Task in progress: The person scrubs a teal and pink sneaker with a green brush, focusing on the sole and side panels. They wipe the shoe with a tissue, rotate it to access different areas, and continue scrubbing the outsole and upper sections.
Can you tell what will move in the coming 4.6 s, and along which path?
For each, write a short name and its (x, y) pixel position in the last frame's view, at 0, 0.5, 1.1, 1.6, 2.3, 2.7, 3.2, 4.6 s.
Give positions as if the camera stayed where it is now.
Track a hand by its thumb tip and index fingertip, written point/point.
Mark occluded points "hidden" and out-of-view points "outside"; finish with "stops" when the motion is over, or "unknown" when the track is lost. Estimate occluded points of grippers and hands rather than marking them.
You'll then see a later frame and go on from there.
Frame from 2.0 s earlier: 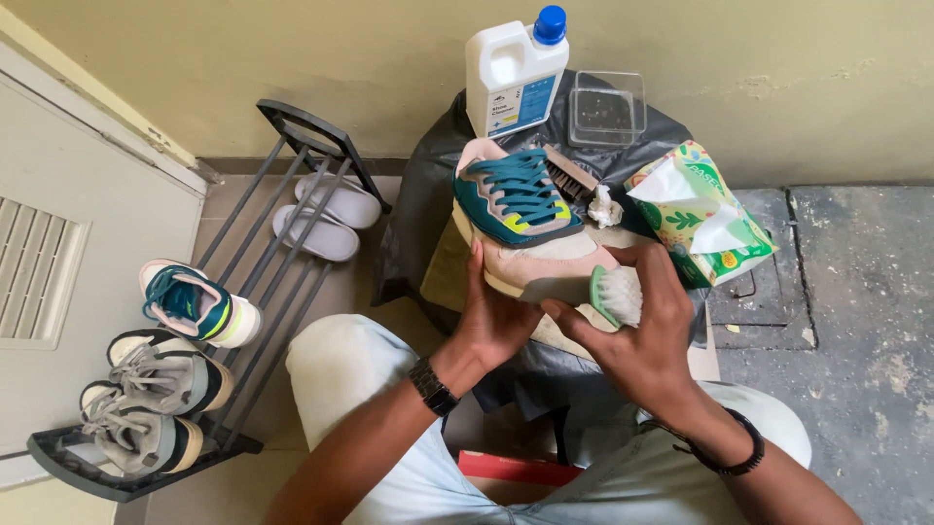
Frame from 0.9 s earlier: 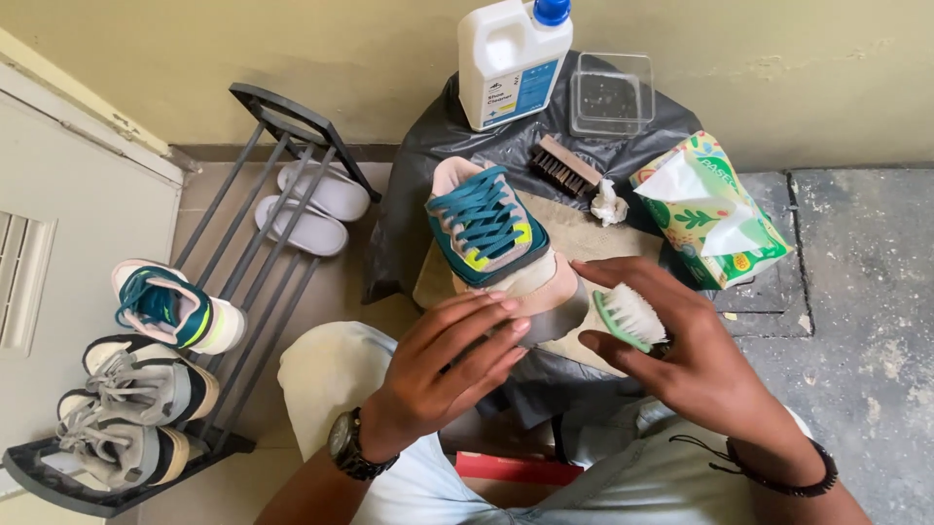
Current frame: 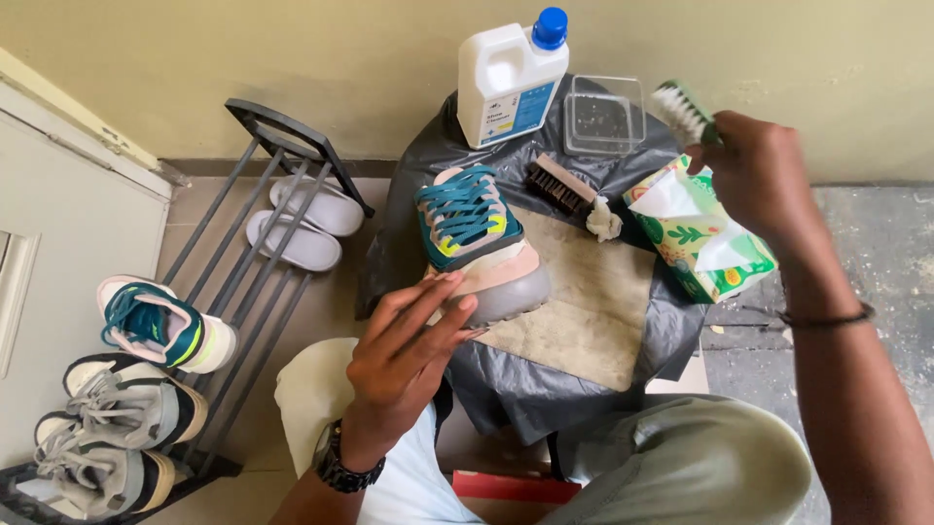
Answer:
teal and pink sneaker: (480, 244) (481, 242) (482, 243) (476, 250) (489, 261) (493, 265) (490, 259) (496, 250)
green brush with white bristles: (689, 118) (622, 101) (624, 95) (675, 148) (589, 333) (591, 332) (576, 320) (573, 310)
left hand: (473, 326)/(471, 299) (477, 320)/(474, 297) (476, 320)/(477, 298) (465, 329)/(472, 302) (489, 347)/(483, 312) (490, 347)/(483, 315) (480, 337)/(469, 309) (466, 325)/(462, 296)
right hand: (705, 156)/(702, 163) (669, 120)/(658, 130) (662, 109)/(646, 114) (686, 176)/(691, 168) (600, 388)/(612, 358) (606, 387)/(614, 358) (587, 374)/(594, 339) (586, 365)/(594, 327)

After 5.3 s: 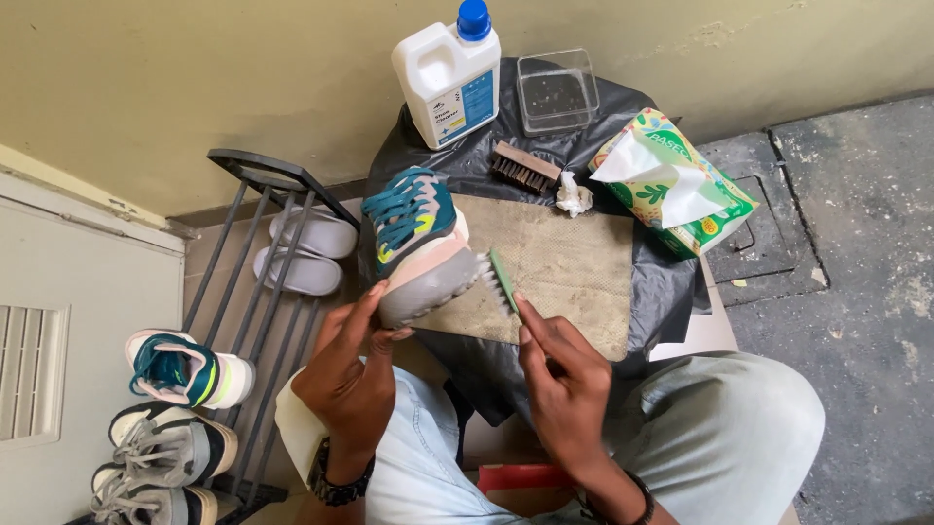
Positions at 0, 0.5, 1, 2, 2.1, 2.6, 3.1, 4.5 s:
green brush with white bristles: (502, 286) (485, 287) (481, 294) (502, 285) (505, 283) (506, 303) (500, 329) (512, 329)
left hand: (389, 320)/(375, 291) (355, 318)/(344, 288) (370, 316)/(355, 290) (389, 318)/(380, 294) (390, 318)/(383, 293) (404, 323)/(391, 296) (407, 331)/(399, 305) (447, 320)/(424, 289)
right hand: (523, 333)/(521, 296) (508, 338)/(507, 301) (507, 349)/(507, 310) (523, 339)/(525, 303) (524, 335)/(526, 300) (528, 363)/(525, 325) (522, 398)/(524, 357) (528, 372)/(516, 358)

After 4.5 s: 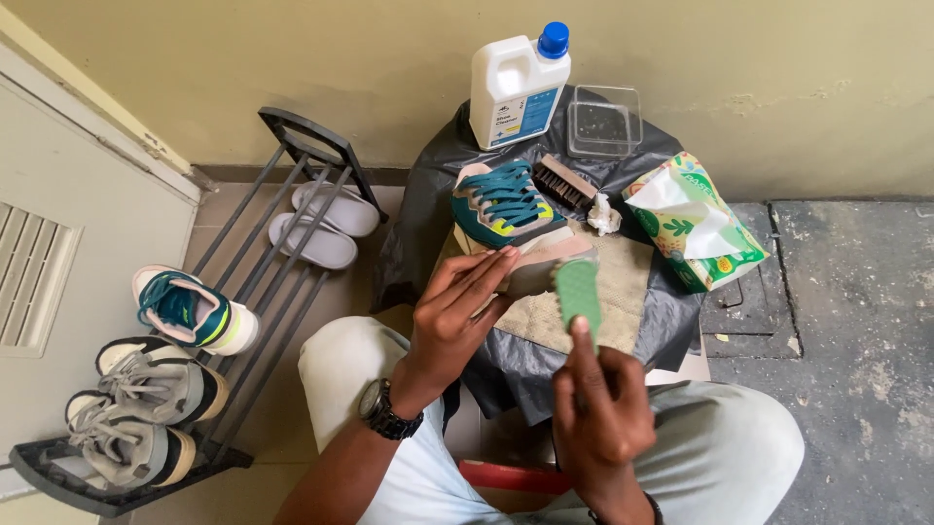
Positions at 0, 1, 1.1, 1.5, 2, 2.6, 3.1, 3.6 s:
teal and pink sneaker: (520, 223) (525, 215) (525, 216) (529, 212) (539, 213) stops
green brush with white bristles: (578, 303) (592, 284) (603, 278) (578, 272) (543, 293) (609, 263) (578, 279) (549, 299)
left hand: (513, 289)/(511, 252) (524, 281)/(522, 238) (525, 277)/(527, 236) (537, 274)/(534, 235) (530, 273)/(530, 232) (526, 273)/(526, 232) (534, 280)/(531, 239) (533, 277)/(527, 239)
right hand: (582, 346)/(582, 327) (601, 330)/(600, 311) (613, 325)/(609, 304) (595, 324)/(589, 298) (561, 337)/(548, 313) (617, 313)/(619, 288) (597, 334)/(590, 308) (573, 346)/(553, 318)

